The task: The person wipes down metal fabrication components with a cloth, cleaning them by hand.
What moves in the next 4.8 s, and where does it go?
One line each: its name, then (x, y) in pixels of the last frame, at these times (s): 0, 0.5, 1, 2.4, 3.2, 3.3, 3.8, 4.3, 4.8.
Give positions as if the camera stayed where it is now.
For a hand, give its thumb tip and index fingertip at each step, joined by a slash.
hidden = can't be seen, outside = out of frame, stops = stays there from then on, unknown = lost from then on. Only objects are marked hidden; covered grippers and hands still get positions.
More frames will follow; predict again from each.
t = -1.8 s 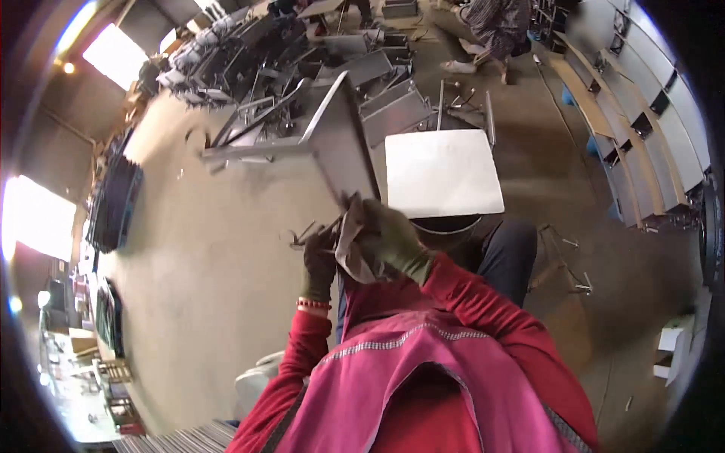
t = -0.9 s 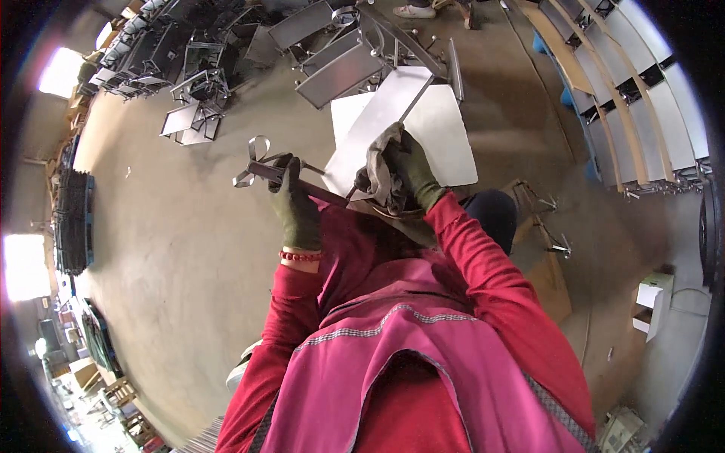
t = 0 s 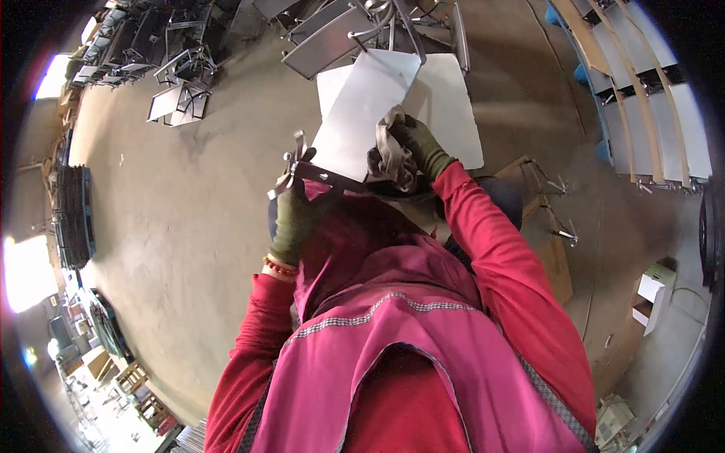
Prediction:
crumpled beige cloth: (392, 153) (400, 140) (435, 98) (518, 89) (511, 76) (509, 77) (437, 36) (421, 40) (394, 47)
left hand: (332, 185)/(306, 151) (328, 180)/(331, 164) (388, 192)/(388, 181) (429, 87)/(416, 62) (423, 109)/(409, 84) (421, 109)/(406, 85) (424, 112)/(411, 84) (418, 113)/(404, 86) (428, 113)/(415, 84)
right hand: (389, 119)/(384, 122) (400, 107)/(392, 112) (456, 69)/(442, 65) (552, 80)/(538, 64) (545, 72)/(532, 59) (531, 65)/(521, 56) (441, 57)/(435, 39) (432, 47)/(421, 41) (429, 64)/(425, 58)

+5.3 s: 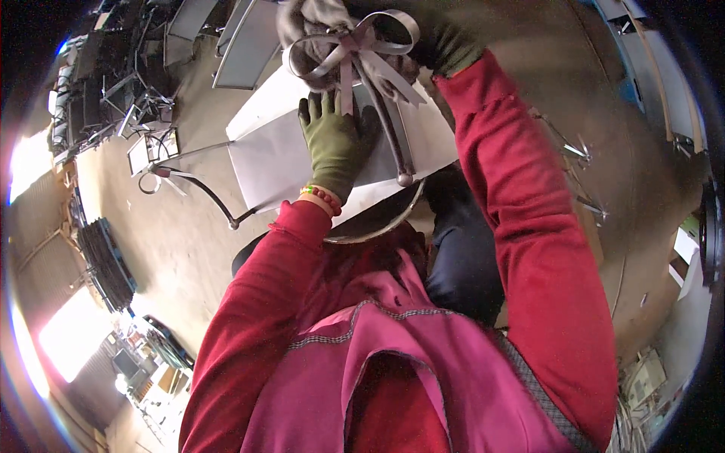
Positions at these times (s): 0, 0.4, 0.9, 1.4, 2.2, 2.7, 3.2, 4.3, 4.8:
crumpled beige cloth: (328, 41) (314, 42) (338, 57) (353, 66) (379, 74) (343, 72) (354, 77) (434, 72) (448, 73)
left hand: (369, 115)/(337, 83) (364, 116)/(333, 80) (364, 115)/(332, 83) (364, 114)/(336, 85) (358, 117)/(331, 85) (363, 120)/(338, 93) (359, 118)/(337, 93) (389, 123)/(366, 88) (383, 117)/(361, 81)
right hand: (355, 28)/(339, 36) (335, 44)/(325, 25) (348, 49)/(339, 38) (339, 49)/(332, 33) (381, 95)/(365, 68) (347, 63)/(336, 43) (367, 82)/(361, 63) (461, 69)/(447, 50) (406, 66)/(407, 55)

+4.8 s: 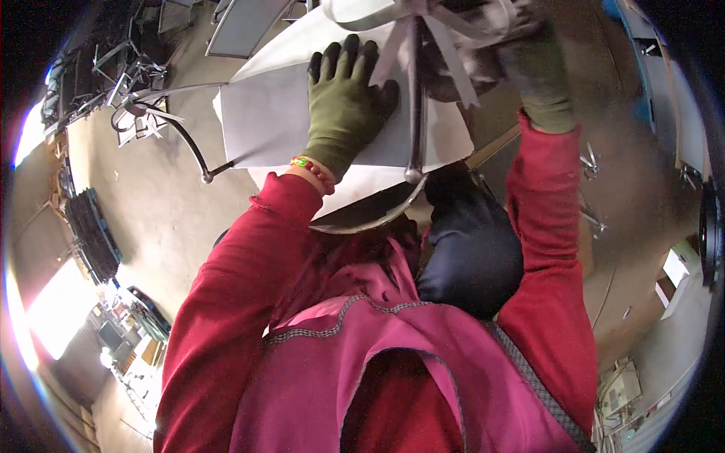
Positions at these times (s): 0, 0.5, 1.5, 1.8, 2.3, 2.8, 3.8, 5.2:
crumpled beige cloth: (470, 43) (410, 43) (464, 39) (411, 56) (398, 55) (392, 59) (410, 55) (401, 53)
right hand: (423, 29)/(425, 17) (396, 26)/(390, 1) (492, 46)/(482, 29) (432, 44)/(423, 29) (418, 37)/(415, 22) (424, 42)/(409, 29) (397, 27)/(391, 9) (401, 12)/outside

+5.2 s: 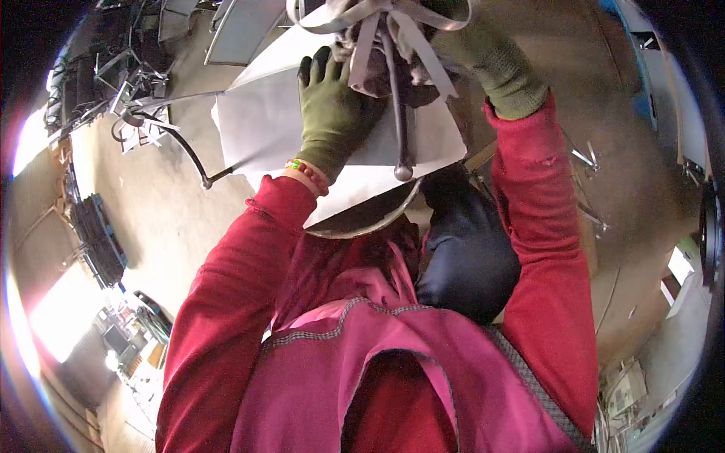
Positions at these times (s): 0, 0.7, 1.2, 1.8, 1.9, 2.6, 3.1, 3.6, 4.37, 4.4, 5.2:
crumpled beige cloth: (391, 54) (412, 73) (415, 73) (389, 47) (401, 64) (443, 98) (415, 77) (425, 70) (432, 65) (436, 61) (420, 51)
right hand: (389, 13)/outside (410, 59)/(400, 38) (402, 63)/(389, 35) (398, 45)/(386, 9) (403, 54)/(397, 24) (444, 85)/(448, 76) (426, 71)/(417, 14) (433, 43)/(422, 11) (436, 35)/(435, 8) (439, 33)/(439, 6) (396, 45)/(408, 17)

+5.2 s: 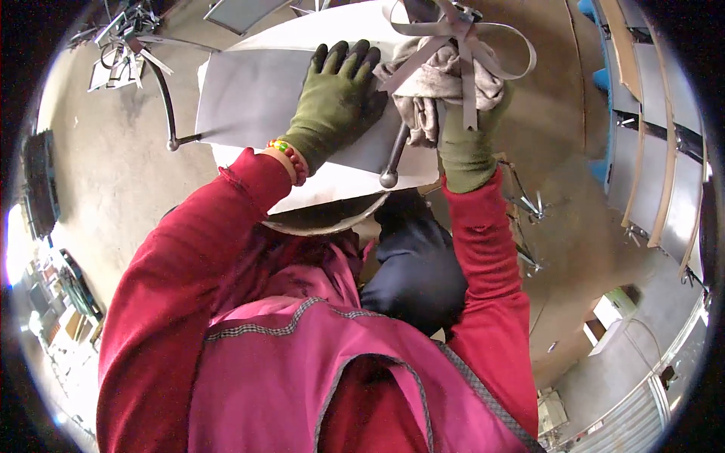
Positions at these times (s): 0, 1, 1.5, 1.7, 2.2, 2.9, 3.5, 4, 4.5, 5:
crumpled beige cloth: (437, 82) (431, 93) (444, 78) (441, 77) (422, 93) (419, 93) (426, 105) (418, 110) (429, 116) (411, 160)
right hand: (419, 69)/(439, 48) (453, 64)/(443, 42) (412, 87)/(453, 46) (420, 79)/(455, 42) (436, 92)/(443, 55) (425, 74)/(421, 42) (419, 101)/(410, 101) (433, 109)/(420, 109) (458, 94)/(443, 93) (437, 120)/(419, 115)

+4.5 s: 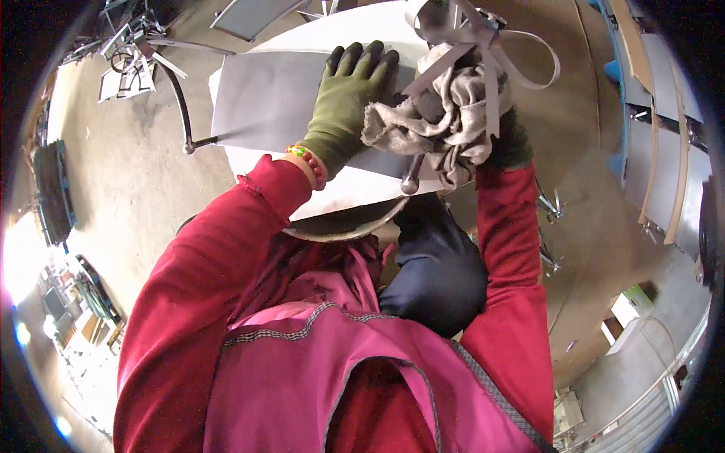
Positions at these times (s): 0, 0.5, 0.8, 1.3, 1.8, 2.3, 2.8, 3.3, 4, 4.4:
crumpled beige cloth: (444, 116) (429, 160) (437, 135) (438, 118) (434, 118) (432, 138) (436, 148) (422, 167) (462, 269) (274, 238)
right hand: (472, 92)/(457, 92) (453, 118)/(434, 115) (454, 100)/(438, 99) (458, 122)/(449, 116) (434, 113)/(416, 103) (438, 116)/(410, 107) (415, 138)/(402, 130) (421, 134)/(397, 136) (455, 282)/(425, 264) (277, 254)/(254, 239)

